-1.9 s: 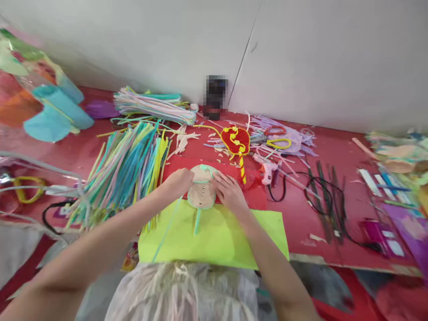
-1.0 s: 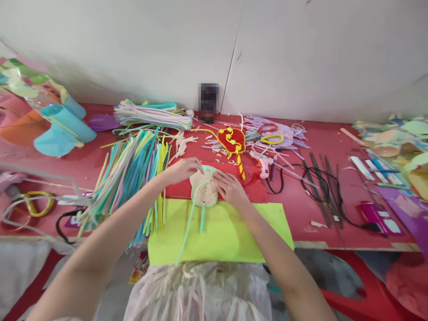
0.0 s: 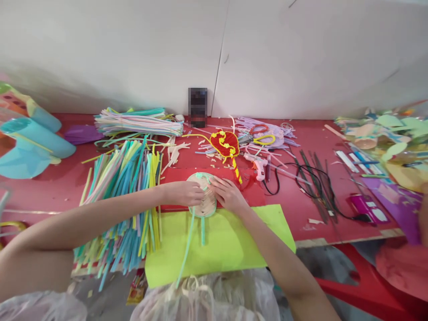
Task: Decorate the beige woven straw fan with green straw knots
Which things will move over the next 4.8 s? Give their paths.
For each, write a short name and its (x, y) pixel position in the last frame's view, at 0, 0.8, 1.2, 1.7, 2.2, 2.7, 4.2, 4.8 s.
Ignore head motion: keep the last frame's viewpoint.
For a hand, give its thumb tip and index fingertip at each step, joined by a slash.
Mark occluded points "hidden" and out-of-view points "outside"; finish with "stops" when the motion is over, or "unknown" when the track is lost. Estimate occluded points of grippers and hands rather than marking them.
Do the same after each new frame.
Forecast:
long mint green pipe cleaner: (191, 228) (221, 222) (217, 226) (215, 222) (212, 227) (216, 222) (216, 222) (212, 229)

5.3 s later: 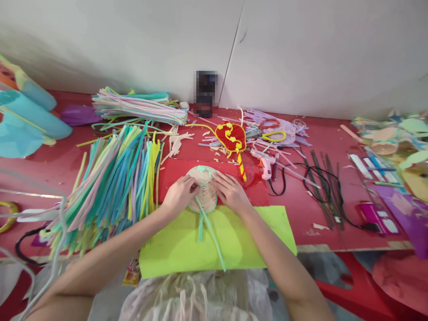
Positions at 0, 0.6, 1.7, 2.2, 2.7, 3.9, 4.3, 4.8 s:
long mint green pipe cleaner: (210, 226) (213, 224) (206, 222) (196, 222) (186, 221) hidden (221, 216) (221, 213)
left hand: (198, 187)/(197, 188) (200, 186)/(202, 187) (196, 185)/(204, 183) unknown

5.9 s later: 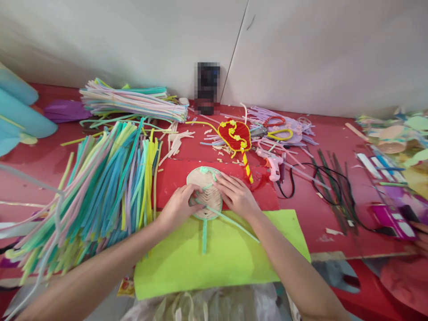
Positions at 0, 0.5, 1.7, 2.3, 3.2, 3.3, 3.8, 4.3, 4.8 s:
long mint green pipe cleaner: (227, 219) (227, 219) (227, 220) (212, 242) (222, 232) (225, 231) (225, 214) stops
left hand: (202, 205)/(202, 192) (201, 205)/(204, 192) (201, 205)/(205, 191) (199, 203)/(203, 195) (202, 208)/(201, 206) stops

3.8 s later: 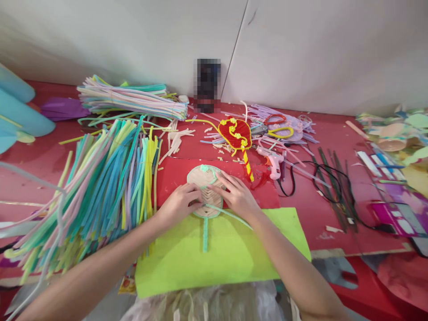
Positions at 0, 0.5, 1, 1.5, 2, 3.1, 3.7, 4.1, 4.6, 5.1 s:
long mint green pipe cleaner: (226, 212) (226, 214) (226, 213) (225, 212) (225, 212) (225, 212) (225, 212) (224, 212) (223, 210) (211, 232)
left hand: (203, 202)/(202, 205) (202, 202)/(202, 204) (202, 201)/(201, 204) (203, 201)/(202, 204) (200, 203)/(202, 202) (201, 202)/(201, 204) (199, 203)/(200, 204) (197, 205)/(201, 204) (201, 201)/(206, 191) (203, 191)/(203, 189)

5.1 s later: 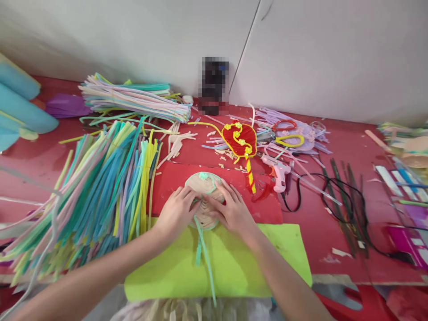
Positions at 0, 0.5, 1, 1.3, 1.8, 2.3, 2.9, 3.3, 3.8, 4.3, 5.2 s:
long mint green pipe cleaner: (204, 248) (203, 248) (203, 248) (202, 247) (200, 247) (197, 247) (168, 239) (172, 239) stops
right hand: (212, 212)/(205, 194) (214, 211)/(207, 194) (222, 203)/(224, 180) (220, 204)/(214, 189) (219, 205)/(210, 194) stops

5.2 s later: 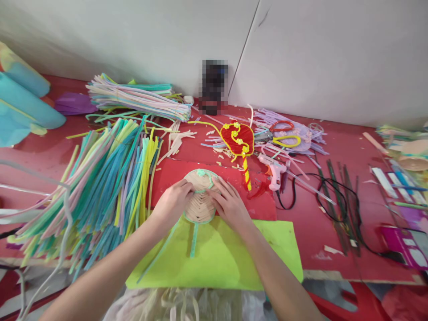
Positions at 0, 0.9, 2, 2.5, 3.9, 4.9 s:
left hand: (193, 192)/(195, 195) (195, 188)/(197, 187) (196, 210)/(199, 213) (194, 173)/(196, 170) (192, 167)/(198, 166) (198, 172)/(195, 163)
right hand: (214, 200)/(206, 190) (214, 200)/(207, 191) (222, 197)/(218, 194) (214, 181)/(216, 177) (212, 183)/(216, 180) (210, 183)/(213, 177)

